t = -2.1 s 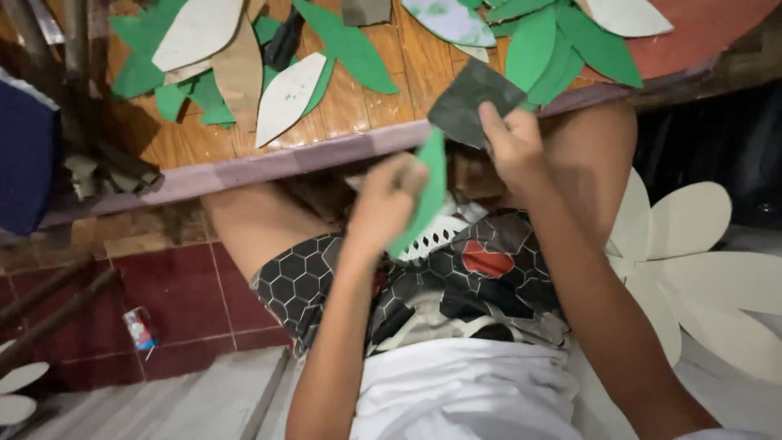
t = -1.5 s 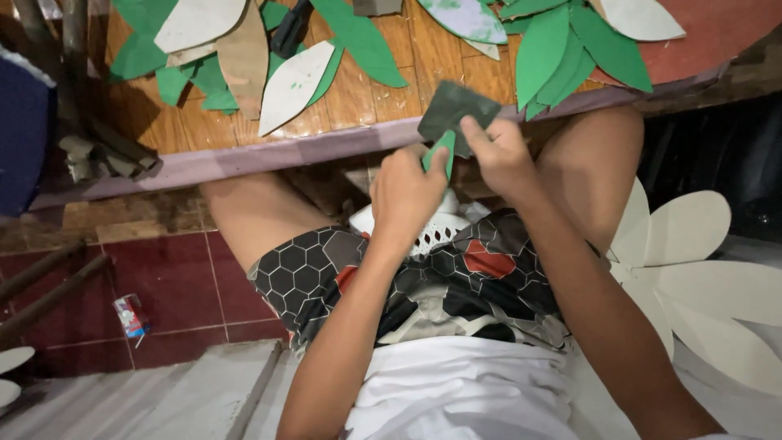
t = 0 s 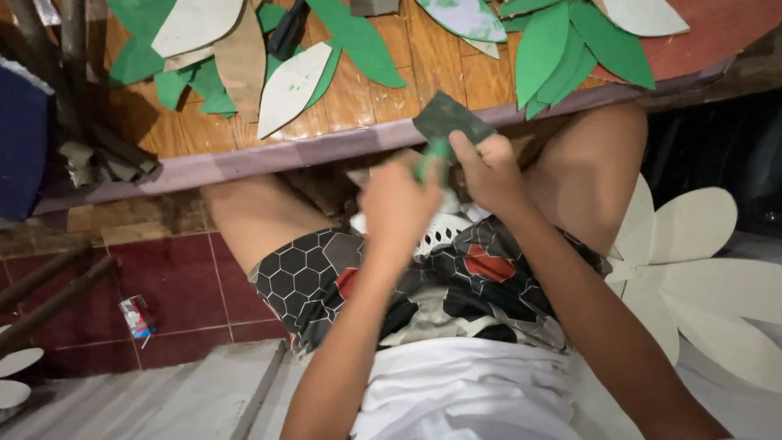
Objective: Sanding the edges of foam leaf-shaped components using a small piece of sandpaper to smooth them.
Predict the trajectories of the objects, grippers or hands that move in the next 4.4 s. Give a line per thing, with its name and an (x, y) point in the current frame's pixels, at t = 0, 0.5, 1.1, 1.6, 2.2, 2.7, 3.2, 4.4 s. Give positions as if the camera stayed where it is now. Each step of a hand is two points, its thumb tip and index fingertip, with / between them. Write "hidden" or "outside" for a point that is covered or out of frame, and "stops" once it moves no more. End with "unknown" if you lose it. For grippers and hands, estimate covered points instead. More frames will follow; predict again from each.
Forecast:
green and white foam leaf: (434, 160) (415, 151) (426, 161) (422, 167) (438, 188) (436, 194) (432, 168) (418, 165)
dark sandpaper piece: (451, 125) (459, 129) (451, 124) (475, 122) (475, 122) (465, 143) (455, 125) (477, 123)
left hand: (435, 164)/(424, 172) (415, 150)/(405, 158) (426, 161)/(421, 170) (416, 163)/(415, 176) (448, 177)/(442, 192) (443, 177)/(437, 197) (427, 158)/(427, 189) (427, 169)/(409, 176)
right hand: (455, 135)/(450, 161) (451, 142)/(455, 179) (452, 140)/(456, 172) (485, 127)/(477, 163) (477, 126)/(478, 178) (486, 135)/(473, 156) (490, 105)/(478, 150) (472, 137)/(481, 91)

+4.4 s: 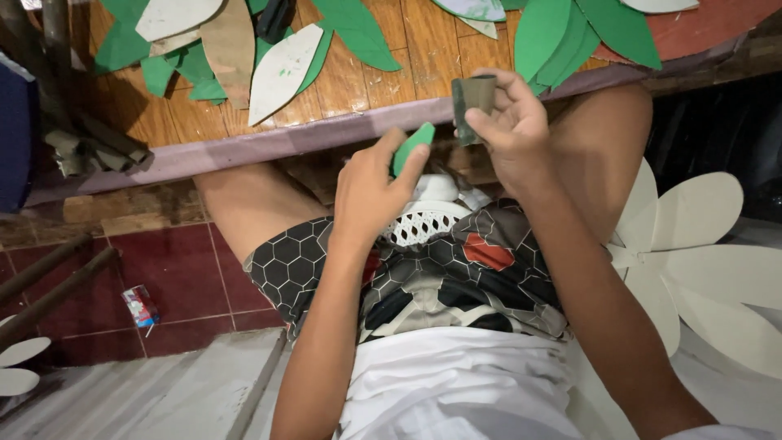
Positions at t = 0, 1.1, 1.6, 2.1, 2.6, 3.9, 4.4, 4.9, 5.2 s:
green and white foam leaf: (412, 150) (407, 151) (414, 152) (415, 152) (394, 149) (403, 141) (402, 137) (413, 140) (414, 139)
dark sandpaper piece: (474, 106) (441, 126) (440, 129) (435, 129) (431, 137) (432, 122) (444, 106) stops
left hand: (421, 154)/(404, 162) (414, 149)/(406, 166) (423, 144)/(411, 170) (427, 145)/(413, 167) (405, 139)/(400, 154) (416, 134)/(405, 142) (409, 132)/(398, 140) (422, 136)/(410, 160) (425, 135)/(411, 160)
right hand: (469, 121)/(479, 72) (442, 140)/(433, 113) (444, 136)/(430, 122) (450, 135)/(431, 117) (443, 146)/(419, 128) (438, 129)/(421, 112) (443, 121)/(443, 93) (440, 124)/(446, 94) (436, 125)/(441, 96)

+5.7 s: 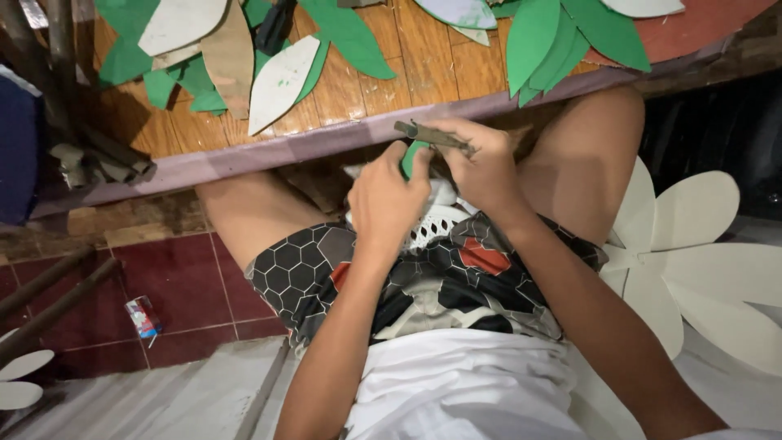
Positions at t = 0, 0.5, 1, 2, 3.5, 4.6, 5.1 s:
green and white foam leaf: (412, 160) (399, 157) (403, 176) (402, 177) (422, 159) (395, 147) (394, 151)
dark sandpaper piece: (434, 137) (436, 143) (473, 97) (444, 122) (444, 102) (445, 114) (437, 141)
left hand: (421, 151)/(412, 175) (410, 149)/(402, 169) (380, 127)/(415, 150) (415, 130)/(416, 155) (414, 139)/(427, 141) (403, 127)/(417, 121) (424, 139)/(397, 135)
right hand: (437, 142)/(424, 126) (433, 150)/(417, 133) (474, 122)/(476, 90) (435, 119)/(440, 129) (438, 106)/(443, 122) (455, 103)/(440, 92) (427, 142)/(433, 143)

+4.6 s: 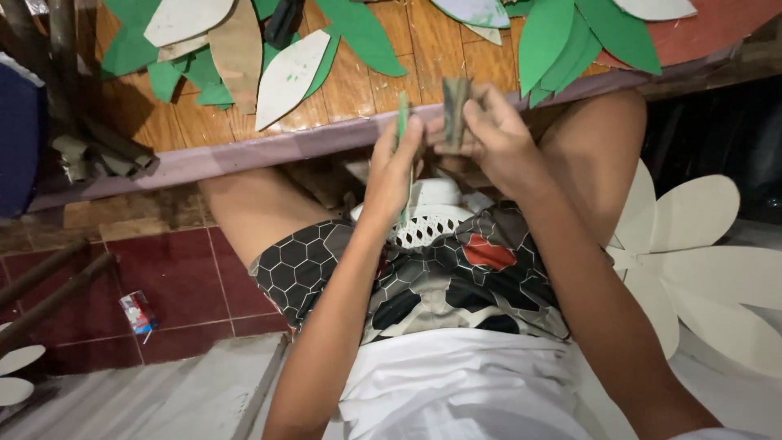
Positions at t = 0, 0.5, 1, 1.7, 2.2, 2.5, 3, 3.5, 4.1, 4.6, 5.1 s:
green and white foam leaf: (403, 147) (403, 151) (397, 146) (383, 147) (396, 159) (394, 160) (418, 187) (407, 189) (401, 197) (397, 190) (423, 177)
dark sandpaper piece: (455, 115) (447, 142) (441, 133) (428, 129) (423, 120) (438, 129) (469, 108) (428, 137) (396, 149) (392, 128) (429, 97)
left hand: (413, 126)/(425, 122) (434, 139)/(406, 135) (430, 141)/(407, 143) (410, 154)/(385, 142) (409, 153)/(387, 138) (416, 155)/(395, 140) (421, 136)/(431, 179) (406, 135)/(421, 166) (407, 142)/(418, 163) (398, 128)/(406, 148) (419, 138)/(433, 163)
right hand: (466, 105)/(450, 93) (438, 142)/(443, 144) (449, 123)/(453, 127) (432, 126)/(441, 106) (432, 128)/(430, 127) (435, 134)/(460, 107) (463, 107)/(484, 98) (435, 135)/(419, 133) (426, 152)/(393, 152) (440, 140)/(393, 127) (460, 121)/(431, 98)

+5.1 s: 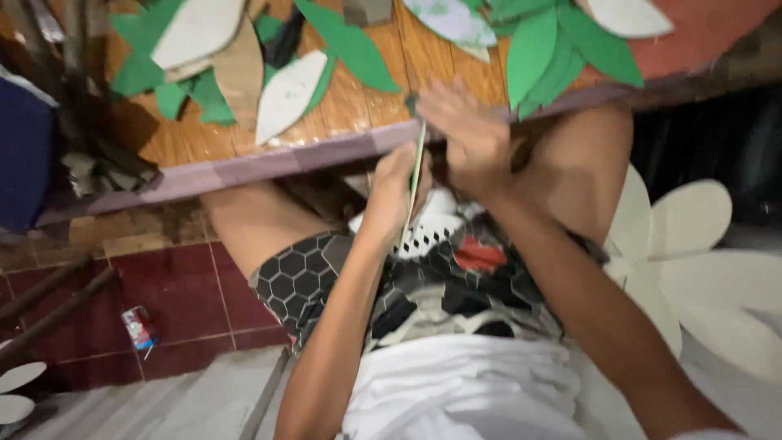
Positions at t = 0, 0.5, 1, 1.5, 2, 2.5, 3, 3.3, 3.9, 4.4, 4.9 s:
green and white foam leaf: (414, 183) (416, 191) (410, 167) (412, 162) (413, 157) (415, 154) (419, 155) (418, 147) (429, 136) (430, 136) (420, 138)
dark sandpaper piece: (417, 106) (440, 127) (424, 130) (423, 122) (424, 132) (429, 134) (433, 142) (438, 141) (436, 134) (438, 128) (426, 143)
left hand: (408, 146)/(423, 169) (408, 141)/(420, 175) (394, 137)/(409, 166) (394, 130)/(405, 155) (396, 130)/(404, 153) (400, 130)/(405, 152) (405, 137)/(407, 152) (409, 132)/(402, 150) (422, 141)/(412, 157) (430, 146)/(419, 161) (417, 138)/(406, 157)
right hand: (447, 128)/(418, 108) (443, 126)/(432, 122) (418, 145)/(415, 127) (429, 139)/(435, 117) (429, 145)/(431, 141) (431, 134)/(434, 130) (433, 138)/(441, 137) (445, 131)/(445, 141) (448, 126)/(439, 133) (455, 122)/(449, 131) (439, 137)/(436, 148)

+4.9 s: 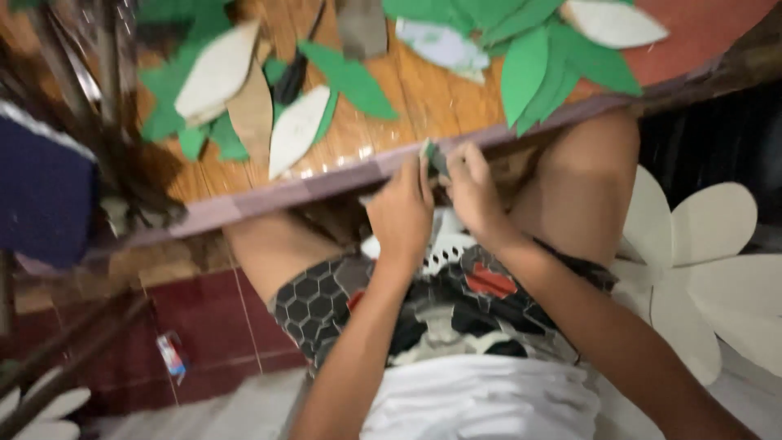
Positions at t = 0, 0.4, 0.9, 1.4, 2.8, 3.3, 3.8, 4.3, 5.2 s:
green and white foam leaf: (429, 159) (436, 158) (436, 149) (430, 145) (427, 141) (409, 195) (406, 199) (428, 206) (304, 100)
dark sandpaper piece: (439, 160) (439, 145) (439, 137) (435, 143) (438, 144) (447, 143) (412, 145) (444, 139) (417, 195)
left hand: (426, 159)/(417, 177) (436, 166)/(427, 188) (430, 157)/(424, 175) (427, 152)/(421, 164) (424, 145)/(419, 157) (405, 145)/(425, 155) (414, 146)/(412, 126) (428, 164)/(430, 176) (271, 72)/(269, 73)
right hand: (451, 154)/(448, 165) (450, 138)/(442, 148) (454, 132)/(448, 145) (447, 132)/(442, 146) (454, 133)/(448, 150) (443, 153)/(450, 125) (425, 151)/(438, 153) (460, 150)/(468, 159) (425, 202)/(444, 212)

